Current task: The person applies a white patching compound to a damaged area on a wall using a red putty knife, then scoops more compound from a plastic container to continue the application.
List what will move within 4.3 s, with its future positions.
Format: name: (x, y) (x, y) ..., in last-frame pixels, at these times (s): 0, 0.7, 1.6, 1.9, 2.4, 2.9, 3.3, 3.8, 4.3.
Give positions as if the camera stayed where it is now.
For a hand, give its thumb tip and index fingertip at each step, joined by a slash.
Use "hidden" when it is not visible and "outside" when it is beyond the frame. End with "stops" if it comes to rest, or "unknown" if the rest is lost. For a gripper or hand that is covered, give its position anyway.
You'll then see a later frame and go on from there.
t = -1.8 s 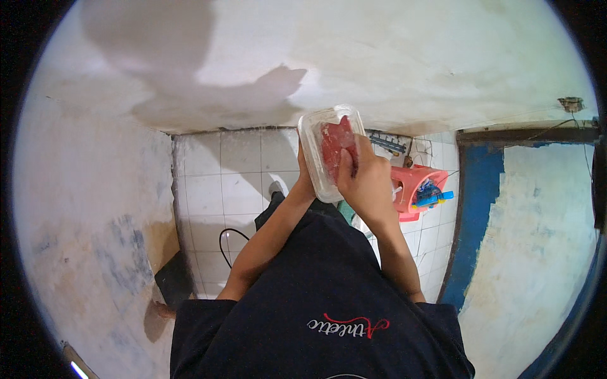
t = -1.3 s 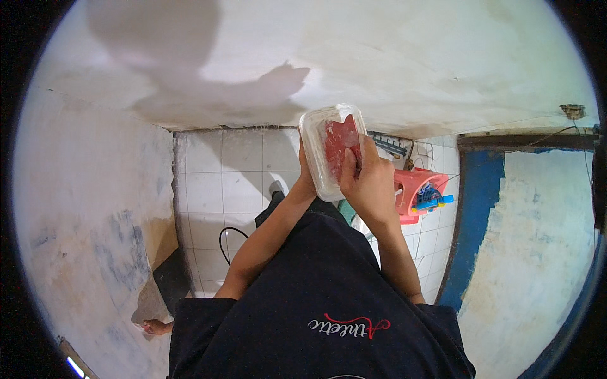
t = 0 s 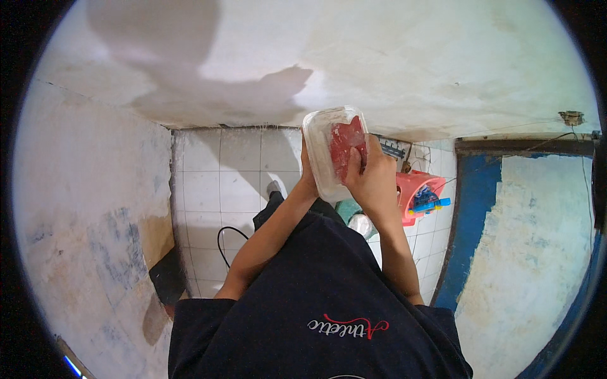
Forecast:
red putty knife: (348, 147) (343, 148) (330, 146) (331, 144) (333, 148) (351, 147) (349, 149) (349, 152) (371, 143)
right hand: (352, 153)/(356, 143) (345, 157)/(351, 150) (340, 152)/(346, 147) (340, 148)/(345, 142) (344, 151)/(348, 143) (359, 150)/(364, 142) (361, 152)/(364, 144) (363, 155)/(367, 148) (375, 144)/(379, 140)

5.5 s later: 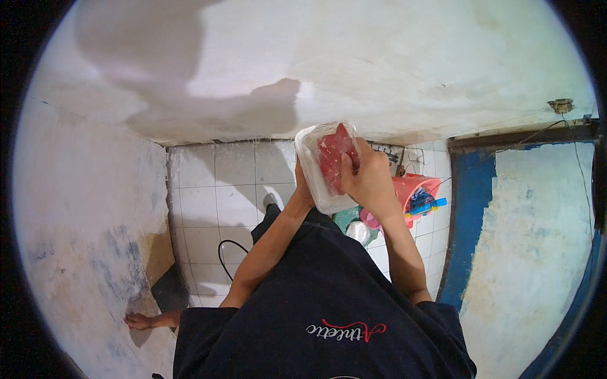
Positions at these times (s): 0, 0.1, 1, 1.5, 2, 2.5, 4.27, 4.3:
red putty knife: (337, 156) (344, 156) (355, 155) (343, 159) (351, 157) (359, 157) (340, 158) (344, 155)
right hand: (351, 155)/(353, 151) (355, 155)/(358, 151) (366, 152)/(369, 150) (358, 153)/(360, 151) (364, 153)/(366, 149) (369, 155)/(371, 152) (351, 161)/(357, 156) (354, 159)/(360, 154)

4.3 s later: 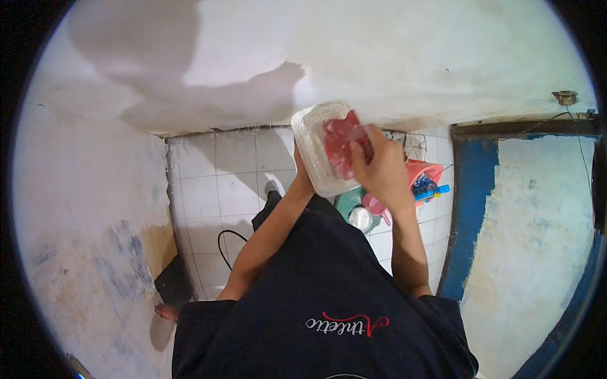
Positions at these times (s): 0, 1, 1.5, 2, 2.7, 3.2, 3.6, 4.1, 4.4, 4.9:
clear plastic container: (328, 149) (331, 139) (330, 137) (327, 135) (324, 138) (324, 140) (326, 145) (335, 154) stops
red putty knife: (346, 142) (366, 140) (358, 143) (348, 147) (356, 146) (359, 141) (353, 149) (335, 151) (333, 150) (342, 151)
left hand: (304, 134)/(332, 120) (293, 131)/(323, 112) (284, 134)/(313, 111) (283, 135)/(311, 111) (279, 138)/(306, 114) (284, 135)/(313, 114) (293, 136)/(319, 119) (307, 137)/(332, 124) (306, 138)/(331, 127) (307, 138)/(330, 129)
right hand: (357, 146)/(363, 140) (377, 150)/(381, 150) (371, 151)/(372, 150) (361, 156)/(366, 156) (366, 155)/(373, 156) (361, 152)/(369, 153) (359, 155)/(368, 157) (346, 151)/(353, 150) stops

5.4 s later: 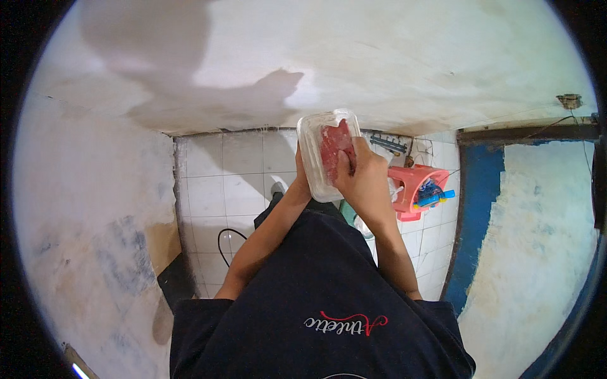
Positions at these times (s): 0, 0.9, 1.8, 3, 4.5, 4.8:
clear plastic container: (331, 155) (304, 147) (298, 134) (286, 129) (359, 136) (367, 142)
red putty knife: (337, 149) (299, 143) (298, 133) (287, 119) (393, 133) (402, 138)
left hand: (308, 138)/(331, 123) (283, 139)/(297, 123) (298, 126)/(296, 108) (299, 119)/(292, 101) (361, 131)/(371, 126) (368, 136)/(379, 130)
right hand: (341, 155)/(347, 150) (304, 145)/(311, 130) (300, 133)/(309, 127) (288, 118)/(294, 111) (395, 139)/(397, 137) (403, 147)/(407, 144)

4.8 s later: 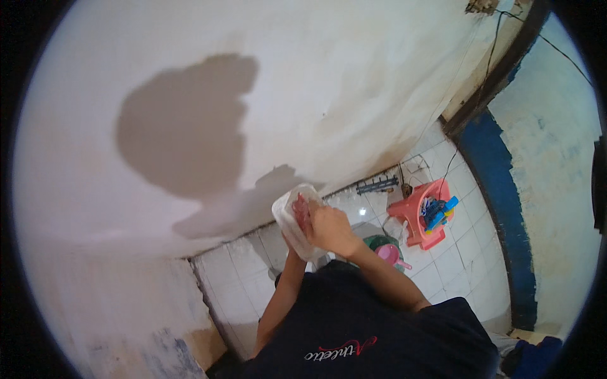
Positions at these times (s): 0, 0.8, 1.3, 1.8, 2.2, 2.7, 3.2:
clear plastic container: (301, 222) (331, 225) (330, 221) (307, 215) (306, 218) (312, 217) (311, 218)
red putty knife: (303, 213) (326, 223) (318, 223) (291, 220) (293, 215) (321, 214) (323, 214)
left hand: (297, 216)/(310, 204) (311, 217)/(324, 201) (298, 216)/(317, 201) (277, 211)/(294, 196) (282, 210)/(298, 197) stops
right hand: (306, 223)/(313, 215) (331, 224)/(338, 218) (320, 221)/(328, 220) (294, 216)/(302, 215) (296, 215)/(305, 215) (325, 217)/(325, 212) (332, 222)/(328, 215)

